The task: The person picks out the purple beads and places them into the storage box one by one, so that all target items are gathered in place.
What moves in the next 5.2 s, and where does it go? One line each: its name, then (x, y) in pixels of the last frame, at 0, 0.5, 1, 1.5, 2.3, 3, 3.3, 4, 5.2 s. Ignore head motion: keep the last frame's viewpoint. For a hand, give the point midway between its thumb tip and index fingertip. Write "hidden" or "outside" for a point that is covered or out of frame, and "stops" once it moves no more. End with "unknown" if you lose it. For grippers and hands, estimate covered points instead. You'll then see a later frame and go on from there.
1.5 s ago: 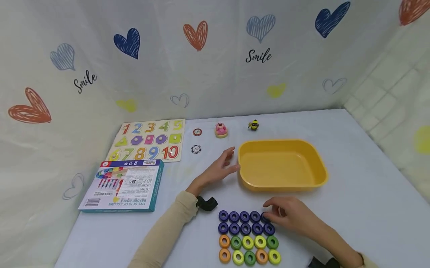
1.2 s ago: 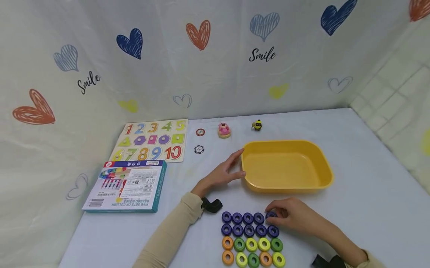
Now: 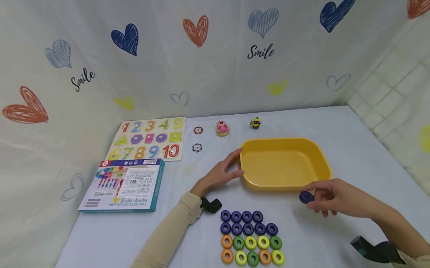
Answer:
purple ring bead: (306, 197) (266, 152) (250, 157) stops
purple ring bead: (272, 229) (272, 229) (272, 229) (272, 229) (272, 228) (285, 221) (286, 217) (266, 154) (257, 155)
right hand: (310, 199) (271, 154) (254, 159) (257, 155) (273, 223) (289, 224) (291, 219) (271, 157) (267, 157)

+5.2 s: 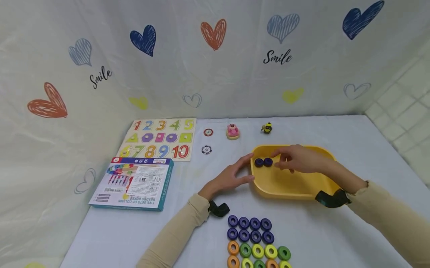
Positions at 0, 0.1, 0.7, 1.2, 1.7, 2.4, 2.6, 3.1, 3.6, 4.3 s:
purple ring bead: (266, 224) (266, 224) (266, 224) (282, 221) (294, 228) (283, 157) (280, 156) (278, 162) stops
right hand: (278, 165) (277, 174) (269, 226) (283, 224) (300, 231) (288, 159) (285, 157) (283, 163) (286, 162) (271, 234)

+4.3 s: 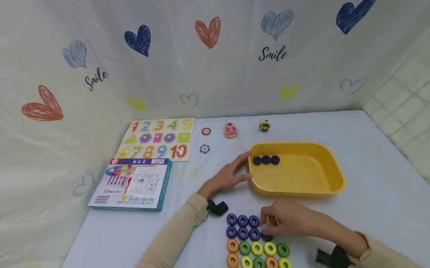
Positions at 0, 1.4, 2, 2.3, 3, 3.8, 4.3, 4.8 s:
purple ring bead: (267, 235) (284, 222) (290, 183) (288, 157) (286, 159) stops
right hand: (269, 230) (289, 227) (295, 187) (292, 160) (290, 161) (291, 159) (263, 208) (265, 224)

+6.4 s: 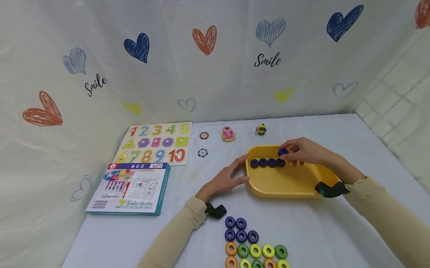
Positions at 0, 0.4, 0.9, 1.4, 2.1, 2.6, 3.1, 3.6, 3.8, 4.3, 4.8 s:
purple ring bead: (283, 153) (292, 159) stops
purple ring bead: (253, 237) (253, 237) (253, 237) (253, 237) (253, 237) (254, 234) (271, 222) (271, 223) (271, 225) (284, 176) (300, 155)
right hand: (287, 155) (296, 163) (295, 163) (296, 160) (256, 232) (256, 240) (274, 227) (277, 227) (277, 229) (288, 180) (305, 158)

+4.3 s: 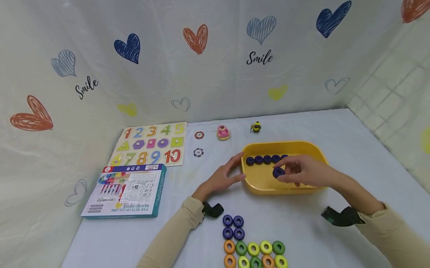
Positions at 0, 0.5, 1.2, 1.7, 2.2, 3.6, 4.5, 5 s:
purple ring bead: (279, 173) (294, 151) (294, 156) stops
purple ring bead: (238, 221) (238, 221) (238, 221) (238, 221) (238, 221) (270, 181) (252, 166) (250, 169)
right hand: (283, 176) (299, 154) (299, 159) (298, 156) (255, 212) (275, 185) (257, 170) (257, 167)

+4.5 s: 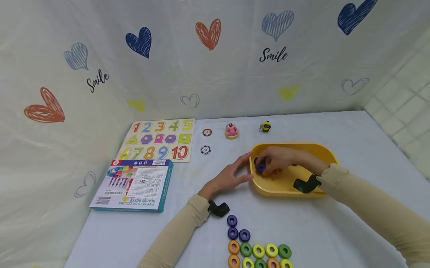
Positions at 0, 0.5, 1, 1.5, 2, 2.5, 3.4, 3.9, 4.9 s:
purple ring bead: (245, 235) (245, 235) (245, 235) (245, 235) (245, 231) (265, 224) (271, 197) (271, 161) (270, 169)
right hand: (266, 171) (265, 168) (259, 175) (246, 231) (247, 236) (267, 229) (275, 201) (276, 166) (274, 170)

